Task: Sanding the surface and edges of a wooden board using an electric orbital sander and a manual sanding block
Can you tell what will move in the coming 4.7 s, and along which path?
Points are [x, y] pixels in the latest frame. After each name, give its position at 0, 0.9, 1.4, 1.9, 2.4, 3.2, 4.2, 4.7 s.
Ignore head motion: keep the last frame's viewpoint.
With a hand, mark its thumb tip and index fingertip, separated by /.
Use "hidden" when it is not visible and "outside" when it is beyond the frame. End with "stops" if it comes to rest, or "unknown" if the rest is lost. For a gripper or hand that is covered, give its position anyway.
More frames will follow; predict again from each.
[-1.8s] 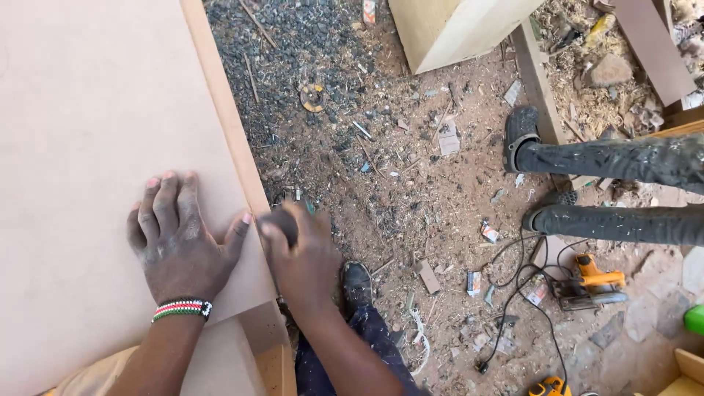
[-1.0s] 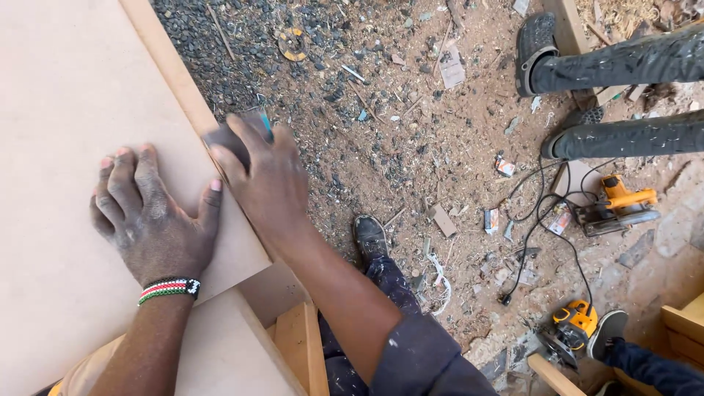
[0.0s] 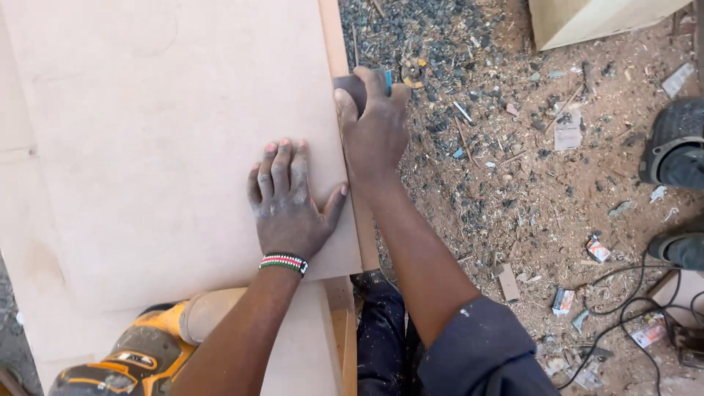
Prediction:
dark gray sanding block: [356, 92] [370, 173] [404, 286] [366, 319] [355, 295] [394, 289] [375, 186] [409, 278]
right hand: [341, 93]/[358, 74] [355, 173]/[372, 150] [393, 283]/[401, 265] [350, 340]/[368, 293] [334, 310]/[366, 261] [375, 296]/[410, 247] [357, 188]/[379, 159] [395, 268]/[408, 247]

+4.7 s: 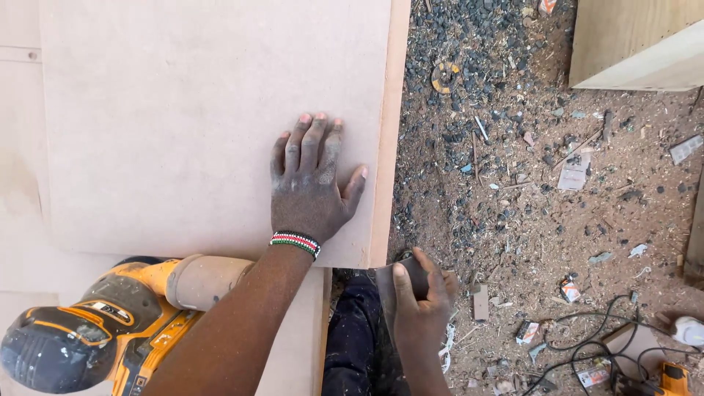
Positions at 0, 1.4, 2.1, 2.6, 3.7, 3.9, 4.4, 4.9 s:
dark gray sanding block: [408, 282] [405, 196] [399, 230] [410, 133] outside outside outside outside
left hand: [361, 167]/[339, 123] [379, 174]/[342, 122] [368, 169]/[341, 123] [359, 108]/[334, 60] outside outside outside outside
right hand: [398, 269]/[413, 251] [383, 183]/[402, 181] [384, 219]/[402, 213] [393, 121]/[414, 117] outside outside outside outside

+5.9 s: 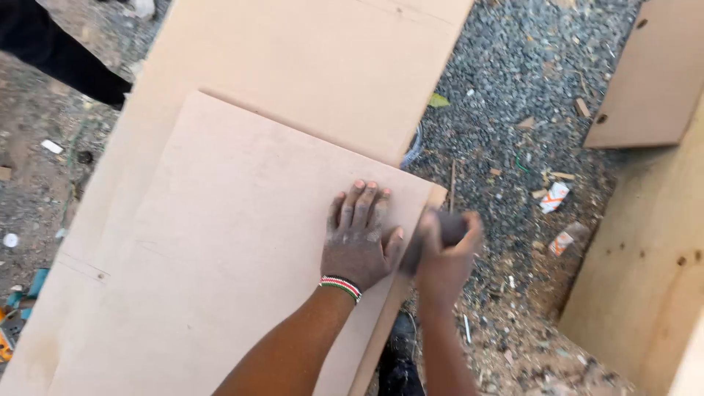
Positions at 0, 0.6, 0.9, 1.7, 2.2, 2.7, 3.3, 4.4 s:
dark gray sanding block: [442, 231] [404, 331] [459, 195] [406, 318] [429, 187] [461, 179] [454, 195] [459, 183]
right hand: [426, 216]/[466, 212] [389, 327]/[424, 315] [448, 184]/[484, 179] [389, 304]/[429, 298] [416, 161]/[420, 181] [447, 144]/[452, 134] [442, 186]/[470, 180] [440, 174]/[480, 170]

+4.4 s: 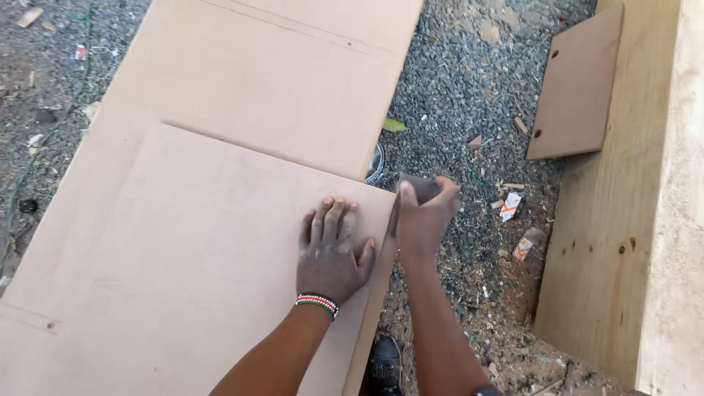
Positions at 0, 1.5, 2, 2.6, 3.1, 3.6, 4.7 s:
dark gray sanding block: [420, 192] [426, 205] [423, 201] [395, 276] [375, 369] [395, 277] [372, 366]
left hand: [370, 242]/[355, 206] [364, 317]/[341, 274] [367, 321]/[342, 274] [362, 312]/[342, 273] [352, 304]/[340, 269] [347, 301]/[339, 270] outside/[285, 391]
right hand: [401, 186]/[437, 179] [409, 196]/[428, 209] [404, 199]/[435, 203] [396, 230]/[368, 244] [360, 362]/[393, 341] [383, 269]/[410, 252] [355, 366]/[395, 346]

